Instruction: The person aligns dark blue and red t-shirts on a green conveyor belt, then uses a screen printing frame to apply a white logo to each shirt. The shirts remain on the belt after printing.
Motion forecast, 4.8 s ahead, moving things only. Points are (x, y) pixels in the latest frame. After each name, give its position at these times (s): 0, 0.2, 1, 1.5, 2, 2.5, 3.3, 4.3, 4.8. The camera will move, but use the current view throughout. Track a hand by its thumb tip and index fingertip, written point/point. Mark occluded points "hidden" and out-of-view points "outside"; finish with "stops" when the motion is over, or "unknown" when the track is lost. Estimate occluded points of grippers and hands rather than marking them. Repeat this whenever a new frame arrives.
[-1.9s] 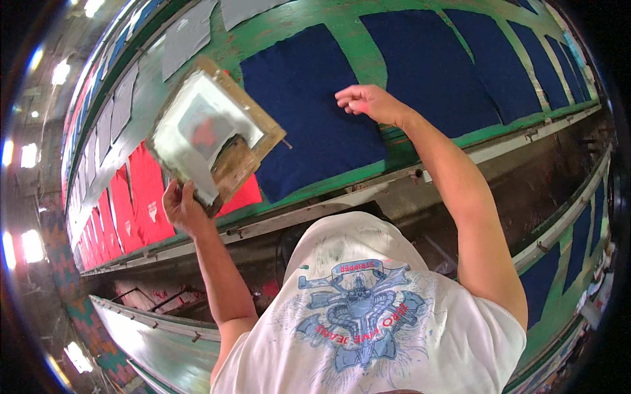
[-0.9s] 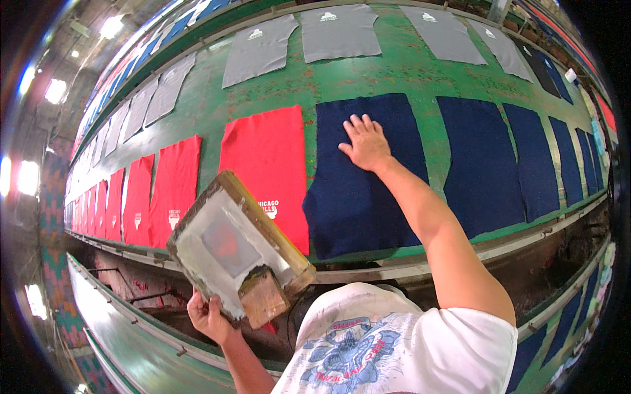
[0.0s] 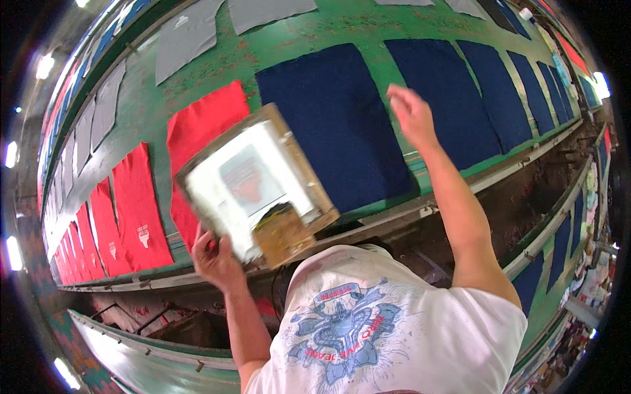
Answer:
wooden screen printing frame: (256, 185) (330, 164) (348, 164) (352, 168) (350, 167) (348, 167) (349, 166) (351, 167) (342, 146)
wooden squeegee: (282, 234) (349, 208) (364, 199) (367, 205) (342, 140) (362, 199) (361, 203) (368, 209) (359, 194)
left hand: (227, 239)/(212, 234) (295, 198)/(285, 192) (314, 189)/(305, 175) (320, 185)/(314, 171) (315, 188)/(309, 174) (309, 189)/(305, 176) (312, 189)/(306, 178) (315, 197)/(303, 187) (296, 187)/(280, 174)
right hand: (388, 103)/(389, 90) (392, 180)/(389, 161) (380, 209)/(366, 199) (388, 211)/(370, 201) (359, 146)/(340, 137) (375, 204)/(358, 198) (373, 216)/(356, 207) (326, 78)/(331, 89) (415, 185)/(407, 158)

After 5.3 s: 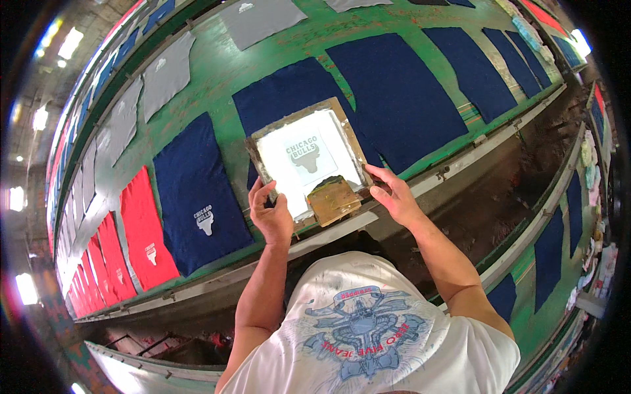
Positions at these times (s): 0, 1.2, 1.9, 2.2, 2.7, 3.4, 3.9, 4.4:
wooden screen printing frame: (310, 163) (327, 161) (328, 163) (328, 162) (326, 166) (328, 166) (327, 165) (322, 166)
wooden squeegee: (333, 201) (341, 164) (310, 145) (323, 156) (329, 161) (341, 196) (349, 199) (346, 205)
left hand: (279, 198)/(273, 186) (302, 192)/(292, 178) (310, 190)/(298, 176) (300, 191)/(294, 179) (289, 196)/(288, 184) (299, 197)/(289, 184) (302, 197)/(287, 181) (296, 202)/(282, 191)
right hand: (369, 192)/(366, 166) (361, 171)/(358, 165) (323, 144)/(310, 139) (340, 149)/(325, 152) (344, 157)/(325, 157) (360, 203)/(339, 198) (300, 125)/(304, 119) (306, 84)/(308, 81)

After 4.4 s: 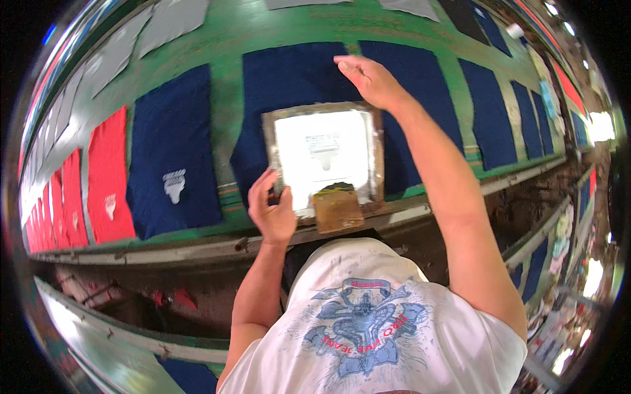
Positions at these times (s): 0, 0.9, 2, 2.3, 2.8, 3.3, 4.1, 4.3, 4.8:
wooden screen printing frame: (323, 161) (409, 147) (418, 146) (419, 150) (417, 147) (409, 149) (409, 151) (410, 153) (404, 154)
wooden squeegee: (337, 209) (416, 183) (431, 164) (432, 181) (417, 138) (415, 134) (420, 167) (424, 181) (409, 184)
left hand: (283, 190)/(273, 175) (372, 163)/(374, 151) (389, 160)/(388, 145) (392, 162)/(392, 145) (387, 162)/(387, 146) (380, 164)/(380, 150) (379, 169)/(380, 154) (380, 168)/(382, 153) (368, 168)/(366, 149)
right hand: (340, 69)/(339, 65) (447, 177)/(444, 161) (444, 170)/(432, 162) (447, 188)/(435, 178) (429, 146)/(418, 135) (423, 140)/(412, 134) (429, 173)/(418, 166) (432, 192)/(423, 183) (401, 113)/(400, 103)

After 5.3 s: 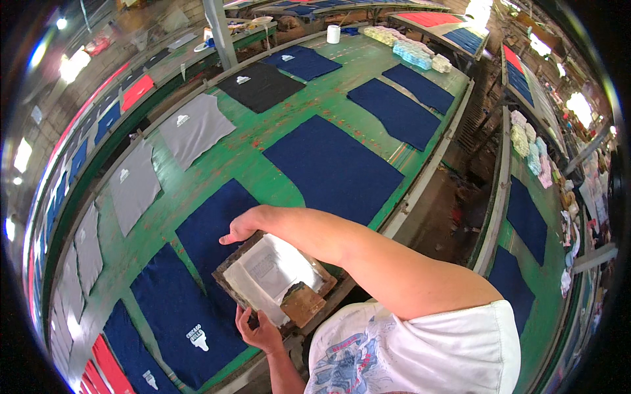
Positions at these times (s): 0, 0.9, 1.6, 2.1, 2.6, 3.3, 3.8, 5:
wooden screen printing frame: (273, 279) (294, 224) (356, 189) (354, 192) (361, 187) (360, 189) (357, 193) (362, 189)
wooden squeegee: (302, 304) (325, 254) (382, 210) (386, 200) (389, 198) (345, 170) (375, 197) (389, 206)
left hand: (258, 313)/(249, 309) (275, 268)/(265, 263) (343, 223)/(339, 217) (346, 221)/(334, 211) (351, 215)/(344, 206) (348, 218)/(342, 210) stops
right hand: (218, 242)/(237, 235) (355, 225)/(345, 206) (401, 182)/(389, 176) (399, 196)/(389, 195) (400, 191)/(388, 193) (357, 168)/(343, 168) (384, 198)/(372, 199) (322, 151)/(327, 159)

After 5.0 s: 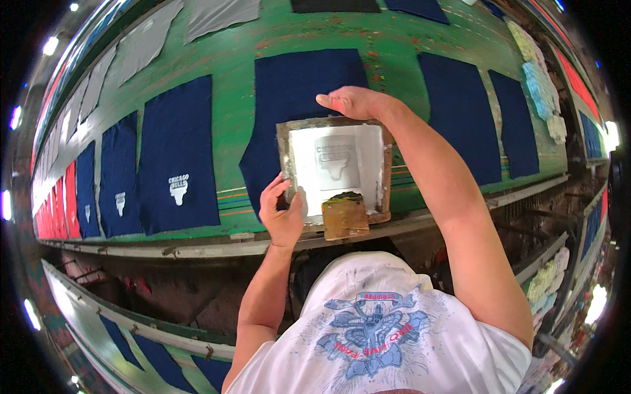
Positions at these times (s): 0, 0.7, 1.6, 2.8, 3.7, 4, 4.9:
wooden screen printing frame: (334, 173) (402, 138) (462, 155) stops
wooden squeegee: (345, 216) (407, 186) (466, 186) (489, 151) (460, 143) (475, 157) (470, 165)
left hand: (296, 194)/(287, 182) (352, 163)/(344, 141) (429, 166)/(430, 157) (436, 221)/(430, 228) (442, 176)/(439, 161) stops
right hand: (315, 97)/(328, 108) (456, 180)/(450, 161) (496, 177)/(489, 166) (487, 159)/(491, 155) (469, 145)/(461, 139) (482, 159)/(475, 159) (478, 172)/(470, 165)

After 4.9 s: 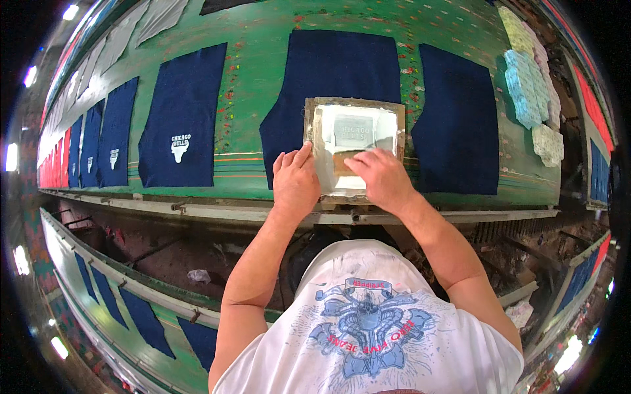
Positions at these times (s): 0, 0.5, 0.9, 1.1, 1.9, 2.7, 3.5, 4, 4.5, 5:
wooden screen printing frame: (354, 150) (353, 154) (355, 151) (357, 152) (404, 131) (455, 157) (460, 159) stops
wooden squeegee: (351, 164) (350, 193) (355, 192) (355, 196) (405, 181) (456, 194) (472, 190) (467, 153) (466, 156) (465, 196)
left hand: (310, 171)/(311, 155) (312, 163)/(305, 141) (313, 166)/(311, 148) (313, 168)/(314, 159) (360, 149)/(358, 144) (425, 167)/(426, 163) (433, 170)/(437, 155) (434, 174)/(437, 158) (433, 173)/(436, 159) (436, 170)/(437, 154)
right hand: (364, 174)/(350, 162) (357, 197)/(354, 176) (339, 85)/(355, 96) (343, 70)/(355, 83) (448, 184)/(450, 167) (483, 198)/(484, 182) (482, 197)/(474, 187) (476, 163)/(468, 150) (473, 164)/(463, 153) (465, 211)/(463, 195)

